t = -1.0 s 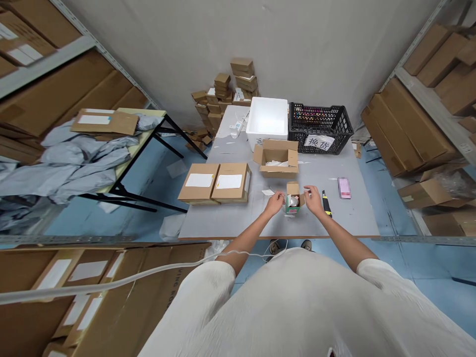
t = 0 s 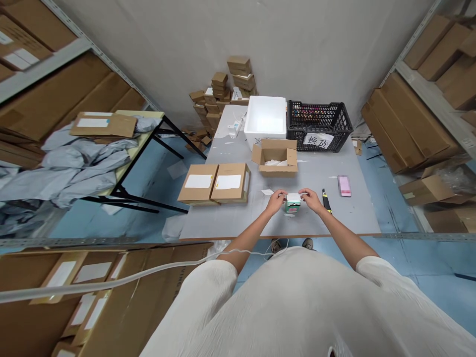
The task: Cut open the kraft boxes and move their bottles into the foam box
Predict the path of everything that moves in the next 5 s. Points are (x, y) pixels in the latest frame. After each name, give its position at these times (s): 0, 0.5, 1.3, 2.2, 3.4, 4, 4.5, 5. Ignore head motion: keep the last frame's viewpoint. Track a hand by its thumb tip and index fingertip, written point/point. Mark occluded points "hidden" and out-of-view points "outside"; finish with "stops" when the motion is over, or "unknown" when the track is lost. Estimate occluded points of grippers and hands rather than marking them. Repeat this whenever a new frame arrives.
small white and green carton: (292, 203) (292, 203) (292, 203) (294, 203) (281, 143) (248, 114) (246, 124) (248, 127)
left hand: (285, 196)/(287, 195) (290, 208)/(290, 197) (290, 205)/(290, 198) (292, 209)/(292, 195) (277, 156)/(275, 140) (245, 135)/(243, 118) (244, 138)/(244, 127) (247, 141)/(248, 131)
right hand: (301, 196)/(299, 194) (297, 206)/(295, 199) (297, 205)/(296, 200) (301, 208)/(298, 201) (287, 152)/(288, 141) (252, 123)/(252, 115) (249, 131)/(249, 124) (251, 133)/(251, 129)

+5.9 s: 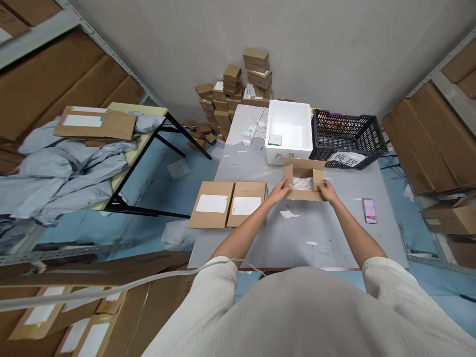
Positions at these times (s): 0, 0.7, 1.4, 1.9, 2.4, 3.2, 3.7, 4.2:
open kraft box with white padding: (303, 180) (299, 176) (216, 175) (172, 216) (195, 228) (195, 228) (195, 228) hidden
taped kraft box with white labels: (248, 204) (248, 204) (248, 204) (248, 204) (250, 208) (264, 205) (294, 204) (296, 207)
left hand: (291, 184)/(288, 178) (287, 199)/(281, 186) (175, 219)/(159, 205) (140, 235)/(133, 224) (215, 224)/(219, 211) (254, 223)/(256, 210) (293, 227)/(293, 213) (290, 228)/(290, 221)

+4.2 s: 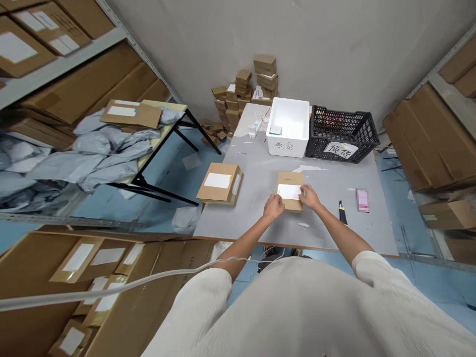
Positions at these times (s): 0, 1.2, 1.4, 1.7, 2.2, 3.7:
taped kraft box with white labels: (290, 191) (300, 194) (302, 191) (305, 178) (306, 188) (300, 196)
left hand: (281, 204)/(283, 200) (285, 196)/(283, 183) (287, 191)/(284, 177) (288, 182)/(287, 166) (290, 188)/(284, 173) (283, 193)/(279, 185)
right hand: (300, 195)/(299, 189) (313, 191)/(319, 185) (314, 188)/(323, 179) (321, 179)/(331, 170) (323, 183)/(332, 177) (319, 198)/(323, 187)

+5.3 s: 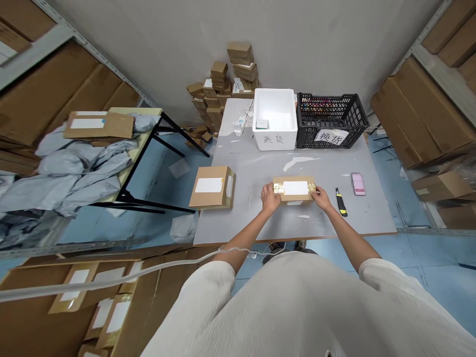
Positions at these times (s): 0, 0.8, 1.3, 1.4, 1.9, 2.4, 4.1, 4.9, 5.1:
taped kraft box with white labels: (294, 189) (276, 185) (290, 181) (296, 181) (296, 184) (278, 185) (295, 193) stops
black and yellow utility knife: (341, 202) (341, 202) (341, 202) (341, 202) (341, 202) (341, 202) (346, 198) (339, 187) (336, 184)
left hand: (277, 195)/(274, 183) (287, 190)/(288, 180) (285, 187)/(282, 175) (288, 188)/(286, 176) (303, 193)/(306, 183) (274, 186)/(269, 173) (288, 202)/(286, 192) (286, 205)/(287, 196) (284, 206)/(287, 196)
right hand: (310, 191)/(311, 187) (291, 184)/(292, 179) (300, 181)/(305, 171) (306, 181)/(311, 170) (314, 181)/(315, 175) unknown

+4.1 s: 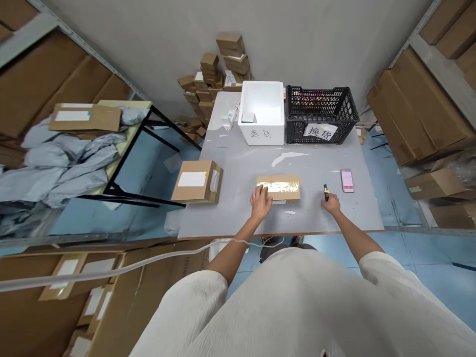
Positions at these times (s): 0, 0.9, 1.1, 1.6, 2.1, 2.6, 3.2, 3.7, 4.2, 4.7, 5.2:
black and yellow utility knife: (326, 195) (317, 181) (314, 177) (267, 187) (266, 187) (266, 187) (268, 187) (275, 185) (300, 184) (318, 181) (313, 184)
left hand: (270, 198)/(269, 188) (268, 201)/(269, 192) (265, 202)/(269, 193) (259, 206)/(267, 193) (259, 207)/(266, 195) (257, 205)/(266, 195) (259, 203)/(266, 194) (262, 200)/(266, 192) (262, 199)/(267, 192) (267, 199)/(272, 192) (284, 201)/(286, 189)

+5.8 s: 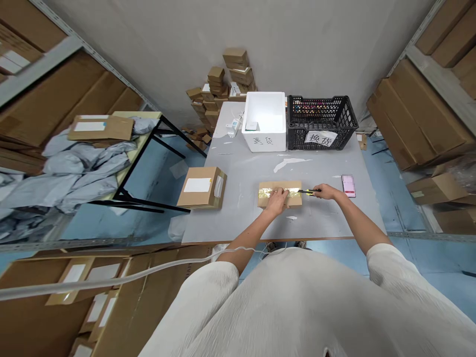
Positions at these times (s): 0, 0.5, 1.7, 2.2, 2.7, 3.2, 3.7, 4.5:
black and yellow utility knife: (312, 191) (317, 195) (311, 194) (315, 189) (295, 180) (290, 182) (288, 192) (282, 175)
left hand: (286, 207)/(289, 195) (287, 202)/(289, 192) (283, 189)/(286, 181) (283, 190)/(286, 183) (282, 201)/(281, 188) (273, 201)/(272, 193) (263, 195)/(267, 192) (290, 209)/(278, 190)
right hand: (312, 193)/(313, 196) (312, 193)/(316, 197) (313, 197)/(309, 191) (317, 194)/(314, 188) (298, 184)/(296, 180) (291, 186)/(290, 183) (289, 196)/(290, 193) (282, 178)/(283, 178)

